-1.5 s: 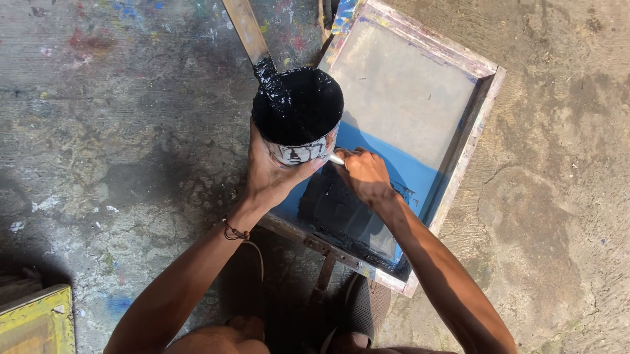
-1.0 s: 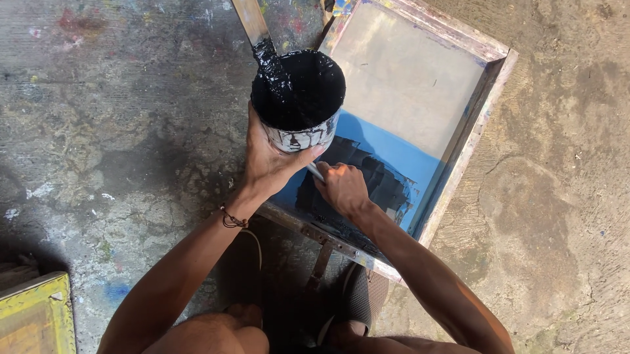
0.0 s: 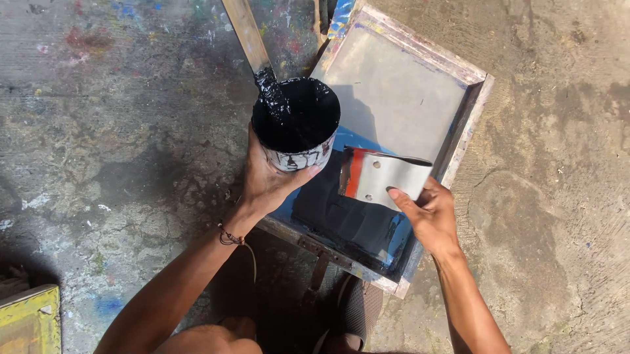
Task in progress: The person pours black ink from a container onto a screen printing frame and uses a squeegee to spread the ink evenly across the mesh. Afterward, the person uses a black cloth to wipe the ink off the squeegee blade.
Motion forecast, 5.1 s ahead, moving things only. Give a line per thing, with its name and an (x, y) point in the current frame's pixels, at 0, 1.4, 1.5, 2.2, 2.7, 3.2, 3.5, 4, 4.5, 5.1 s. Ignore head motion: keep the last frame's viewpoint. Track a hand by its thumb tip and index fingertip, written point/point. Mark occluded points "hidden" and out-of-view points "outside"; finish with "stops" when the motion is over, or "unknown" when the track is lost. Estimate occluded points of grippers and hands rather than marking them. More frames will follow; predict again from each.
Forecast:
black ink container with wooden stir stick: (296, 124) (337, 155) (338, 159) (331, 158) (334, 160) (310, 136) stops
metal squeegee with red blade: (384, 178) (460, 152) (474, 152) (452, 158) (436, 188) (376, 219) (331, 232) (339, 242) (348, 221) (361, 187)
left hand: (324, 167)/(283, 112) (348, 205)/(322, 130) (343, 205)/(321, 133) (331, 207)/(312, 136) (334, 202)/(311, 139) (337, 182)/(293, 121) (340, 185)/(292, 126) (334, 183)/(289, 122) stops
right hand: (393, 195)/(399, 181) (463, 165)/(511, 150) (482, 159)/(541, 143) (466, 173)/(500, 145) (446, 206)/(438, 228) (376, 227)/(376, 213) (337, 236)/(324, 230) (343, 247)/(337, 236) (351, 226)/(341, 217) (369, 191)/(359, 183)

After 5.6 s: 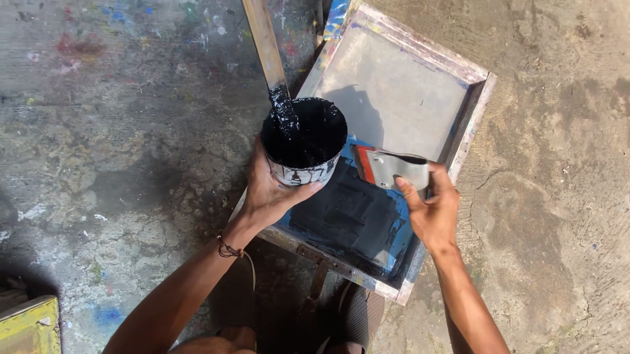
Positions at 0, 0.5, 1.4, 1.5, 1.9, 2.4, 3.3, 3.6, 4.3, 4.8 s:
black ink container with wooden stir stick: (304, 142) (323, 158) (327, 157) (327, 155) (337, 156) (330, 156) (299, 133) (304, 135) stops
metal squeegee with red blade: (392, 169) (443, 146) (437, 156) (433, 158) (410, 157) (437, 160) (335, 237) (325, 241) (329, 228) (352, 184)
left hand: (324, 187)/(283, 125) (335, 207)/(303, 134) (342, 205)/(309, 133) (342, 203)/(309, 134) (350, 206)/(314, 134) (339, 203)/(308, 134) (324, 185)/(288, 121) stops
right hand: (398, 180)/(411, 164) (439, 159)/(490, 162) (435, 172)/(466, 170) (430, 176)/(460, 175) (405, 173)/(419, 168) (427, 181)/(453, 176) (345, 243)/(335, 232) (329, 251)/(322, 238) (332, 239)/(321, 228) (358, 196)/(351, 181)

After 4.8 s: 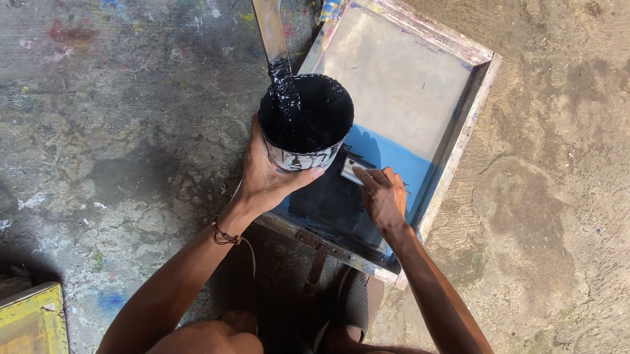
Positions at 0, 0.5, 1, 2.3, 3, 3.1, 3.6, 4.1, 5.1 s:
black ink container with wooden stir stick: (306, 122) (304, 121) (296, 121) (290, 120) (285, 118) (288, 119) (291, 121) stops
metal squeegee with red blade: (356, 172) (350, 184) (366, 158) (349, 182) (384, 193) (380, 198) (343, 218) (379, 181) (351, 233)
left hand: (327, 170)/(288, 106) (326, 169)/(286, 105) (321, 168)/(281, 106) (314, 165)/(278, 111) (313, 163)/(276, 109) (314, 163)/(277, 108) (318, 165)/(279, 113) (314, 165)/(280, 113) (318, 168)/(282, 110)
right hand: (362, 185)/(355, 169) (355, 193)/(346, 182) (368, 167)/(364, 153) (355, 186)/(348, 175) (390, 197)/(384, 188) (388, 202)/(384, 197) (350, 228)/(342, 216) (387, 191)/(380, 179) (356, 234)/(350, 221)

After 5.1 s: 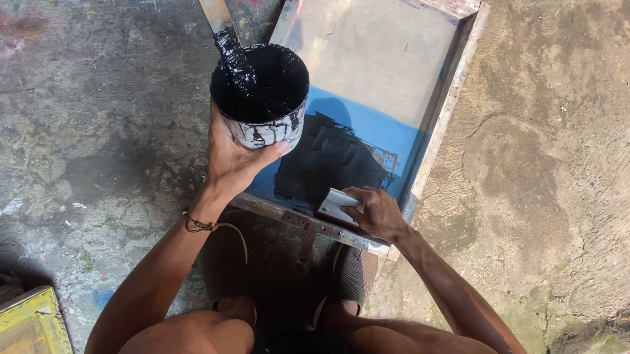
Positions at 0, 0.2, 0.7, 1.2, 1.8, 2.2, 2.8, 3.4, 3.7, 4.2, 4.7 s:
black ink container with wooden stir stick: (260, 96) (261, 97) (264, 103) (261, 101) (260, 100) (261, 104) (260, 106) (266, 89) (290, 90) (298, 93) (310, 99)
metal squeegee with red blade: (341, 207) (341, 203) (323, 197) (316, 199) (351, 210) (361, 200) (359, 195) (372, 104) (433, 81) (461, 85) (447, 89)
left hand: (293, 144)/(247, 81) (292, 144)/(247, 82) (294, 149)/(252, 91) (295, 147)/(250, 87) (293, 146)/(248, 84) (294, 149)/(252, 87) (291, 149)/(249, 91) (300, 137)/(251, 71) (320, 146)/(275, 75) (318, 152)/(272, 67) (324, 161)/(284, 73)
right hand: (345, 209)/(339, 196) (346, 203)/(337, 196) (325, 196)/(319, 186) (317, 199)/(313, 190) (356, 210)/(350, 203) (369, 202)/(365, 192) (368, 187)/(363, 179) (376, 113)/(388, 101) (430, 106)/(474, 95) (460, 125)/(503, 101) (440, 125)/(480, 107)

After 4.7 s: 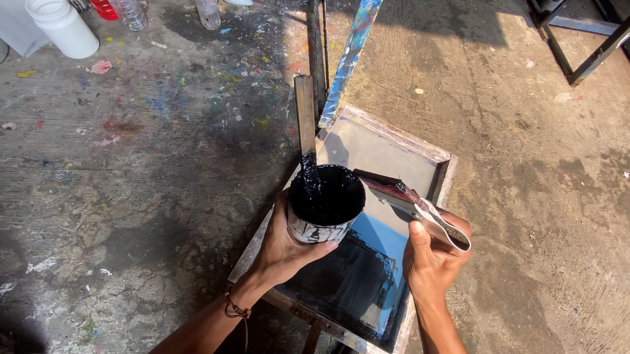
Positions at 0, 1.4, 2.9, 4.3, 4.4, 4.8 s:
black ink container with wooden stir stick: (326, 204) (328, 216) (360, 250) (316, 196) (311, 192) (313, 191)
metal squeegee with red blade: (413, 205) (429, 213) (423, 218) (379, 199) (380, 204) (403, 184)
left hand: (333, 246)/(310, 187) (339, 256)/(317, 200) (351, 288)/(345, 221) (322, 232)/(297, 182) (318, 226)/(292, 180) (330, 225)/(298, 185)
right hand: (413, 227)/(436, 217) (441, 221)/(486, 212) (437, 195)/(426, 162) (380, 232)/(371, 216) (384, 240)/(372, 223) (412, 200)/(435, 187)

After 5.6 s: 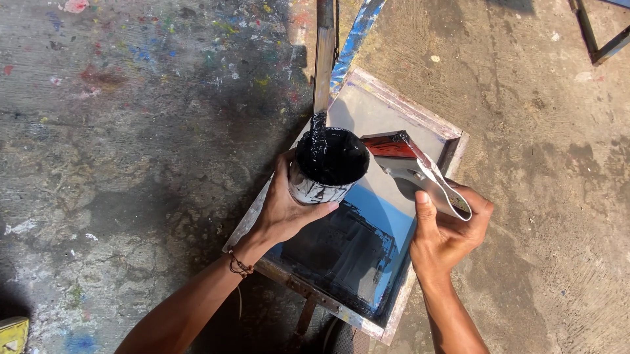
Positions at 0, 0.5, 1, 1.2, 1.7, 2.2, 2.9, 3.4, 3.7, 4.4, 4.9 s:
black ink container with wooden stir stick: (329, 165) (332, 164) (337, 170) (329, 176) (331, 187) (349, 212) (301, 185) (305, 188) (293, 180) (283, 168) (284, 167)
metal squeegee with red blade: (415, 169) (404, 177) (407, 184) (423, 182) (428, 195) (411, 207) (401, 201) (375, 199) (379, 218) (361, 232) (323, 292)
left hand: (345, 205)/(314, 153) (346, 204)/(315, 144) (347, 214)/(320, 155) (341, 222)/(316, 158) (338, 232)/(320, 169) (345, 254)/(334, 185) (304, 222)/(302, 176) (314, 224)/(307, 178) (307, 216)/(297, 171) (294, 207)/(282, 168) (296, 204)/(285, 171)
right hand: (420, 191)/(453, 191) (403, 188)/(421, 184) (409, 197)/(427, 194) (428, 190)/(450, 182) (440, 196)/(465, 167) (430, 181)/(424, 152) (412, 214)/(437, 195) (384, 220)/(389, 210) (381, 222)/(379, 213) (365, 242)/(360, 227) (324, 294)/(315, 284)

